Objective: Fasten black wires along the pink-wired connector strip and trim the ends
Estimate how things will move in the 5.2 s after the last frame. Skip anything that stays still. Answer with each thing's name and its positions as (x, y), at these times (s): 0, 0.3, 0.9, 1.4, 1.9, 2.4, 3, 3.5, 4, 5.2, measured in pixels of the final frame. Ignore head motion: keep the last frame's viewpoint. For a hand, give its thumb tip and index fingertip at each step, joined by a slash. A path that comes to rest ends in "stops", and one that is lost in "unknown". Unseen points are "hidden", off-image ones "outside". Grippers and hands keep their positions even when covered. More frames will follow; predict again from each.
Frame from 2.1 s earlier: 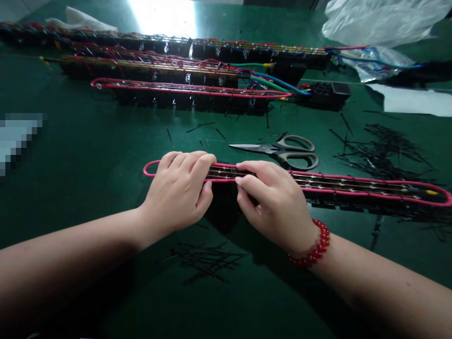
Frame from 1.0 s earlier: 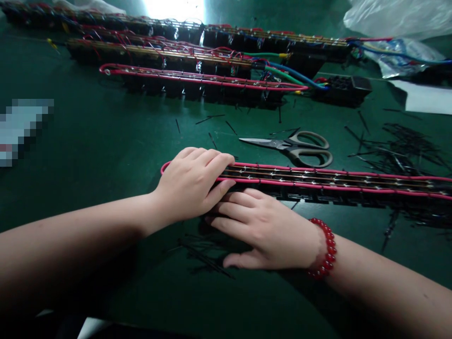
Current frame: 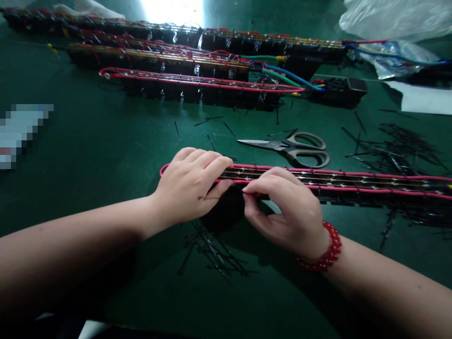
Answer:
black cable tie: (230, 195) (275, 193) (260, 188) (256, 186) (255, 187) (239, 190) (237, 191) stops
left hand: (230, 179)/(229, 167) (225, 179)/(230, 168) (228, 181)/(230, 183) (225, 190)/(230, 191) (227, 191)/(229, 192) (227, 193)/(231, 190) stops
right hand: (248, 193)/(245, 198) (254, 195)/(253, 193) (249, 188)/(244, 188) (253, 186)/(248, 187) (249, 187)/(247, 187) (238, 194)/(238, 195) (237, 197)/(238, 197) (235, 198)/(237, 198) stops

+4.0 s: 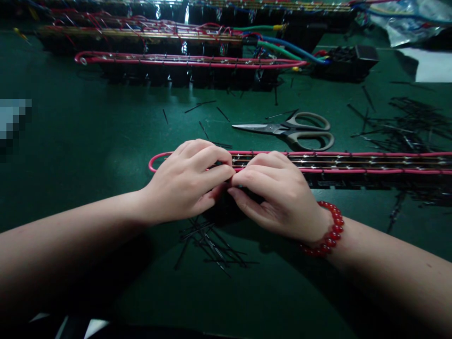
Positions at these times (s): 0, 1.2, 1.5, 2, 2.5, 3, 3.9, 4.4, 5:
pink-wired connector strip: (308, 165) (309, 164) (310, 164) (312, 162) (316, 164) stops
black cable tie: (231, 183) (229, 183) (229, 184) (240, 174) (257, 156) (251, 159) (245, 161) (237, 167) (252, 160)
left hand: (222, 181)/(227, 177) (224, 181)/(227, 178) (222, 184)/(227, 181) (225, 179)/(223, 183) (225, 180)/(232, 177) (222, 175)/(231, 171) (216, 170)/(230, 165) (212, 172)/(232, 175) (215, 167)/(221, 152)
right hand: (230, 186)/(233, 188) (229, 188)/(232, 189) (234, 186)/(230, 185) (244, 172)/(236, 176) (259, 151)/(255, 151) (255, 157)/(250, 156) (246, 161)/(242, 161) (240, 166)/(236, 166) (254, 156)/(250, 155)

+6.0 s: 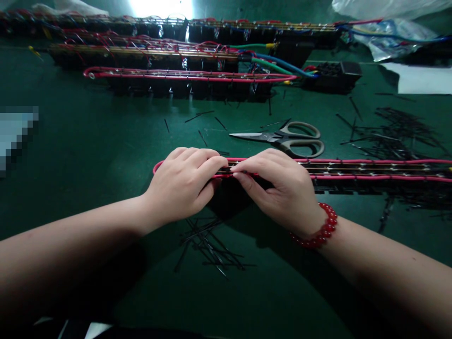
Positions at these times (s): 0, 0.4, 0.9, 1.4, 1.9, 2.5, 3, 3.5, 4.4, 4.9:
black cable tie: (232, 173) (230, 177) (229, 177) (228, 177) (229, 177) (228, 177) (225, 184) (248, 152) (238, 165) (231, 173)
left hand: (214, 177)/(225, 165) (215, 179)/(224, 166) (215, 178)/(224, 166) (215, 178)/(223, 166) (214, 176)/(224, 166) (213, 174)/(223, 166) (223, 180)/(223, 163) (219, 176)/(223, 163) (215, 178)/(225, 167) (218, 187)/(232, 187)
right hand: (236, 175)/(231, 174) (233, 179)/(230, 177) (233, 179)/(232, 177) (234, 179)/(230, 177) (234, 178)/(229, 175) (232, 176)/(227, 176) (233, 176)/(228, 177) (253, 151)/(245, 149) (240, 165)/(236, 166) (235, 173)/(228, 172)

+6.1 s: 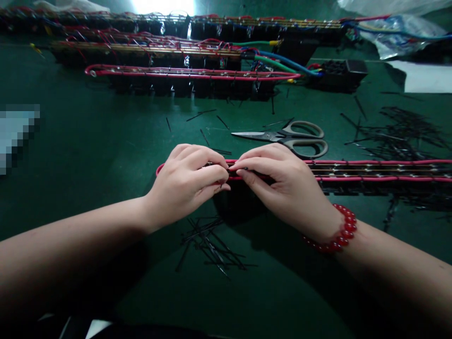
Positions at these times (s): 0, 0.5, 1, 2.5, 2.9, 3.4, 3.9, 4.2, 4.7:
black cable tie: (232, 172) (232, 174) (238, 167) (234, 161) (230, 163) (230, 164) stops
left hand: (229, 183)/(223, 182) (230, 185)/(222, 185) (221, 181)/(228, 177) (218, 178)/(230, 169) (214, 187)/(232, 174) (222, 183)/(231, 177) (225, 186)/(232, 185) (212, 189)/(233, 187) (222, 185)/(226, 188)
right hand: (241, 171)/(233, 170) (241, 170)/(236, 171) (244, 164)/(242, 166) (228, 166)/(229, 166) (229, 166)/(229, 166) (229, 167)/(228, 168) stops

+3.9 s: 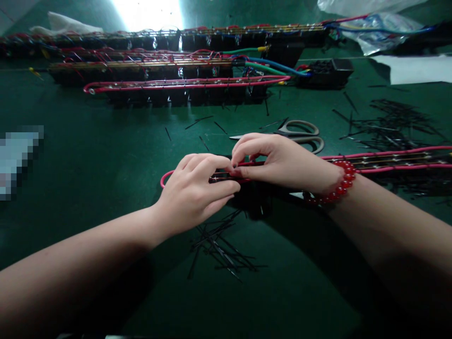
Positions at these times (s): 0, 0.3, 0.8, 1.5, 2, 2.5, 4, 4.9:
black cable tie: (232, 169) (233, 170) (231, 170) (232, 176) (229, 180) (228, 180) (229, 178) (232, 177)
left hand: (229, 190)/(235, 189) (216, 194)/(236, 190) (226, 189)/(230, 192) (229, 186)/(230, 189) (226, 183)/(225, 190) (222, 182)/(222, 190) (226, 180)/(225, 179) (224, 180)/(226, 176)
right hand: (232, 173)/(232, 173) (231, 172)/(233, 172) (230, 174)/(231, 173) (234, 177)/(239, 178) (232, 178)/(238, 183) (230, 177)/(236, 183) (230, 179)/(230, 179) (235, 178)/(236, 180)

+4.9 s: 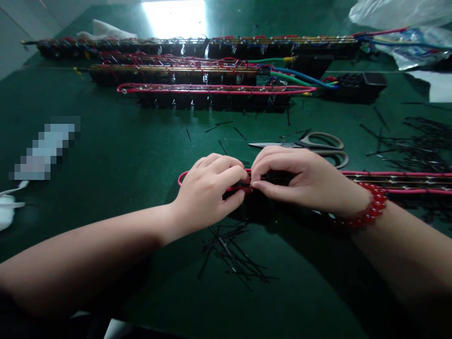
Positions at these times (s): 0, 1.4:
black cable tie: (250, 184) (247, 195)
right hand: (254, 185)/(254, 188) (255, 197)/(255, 204)

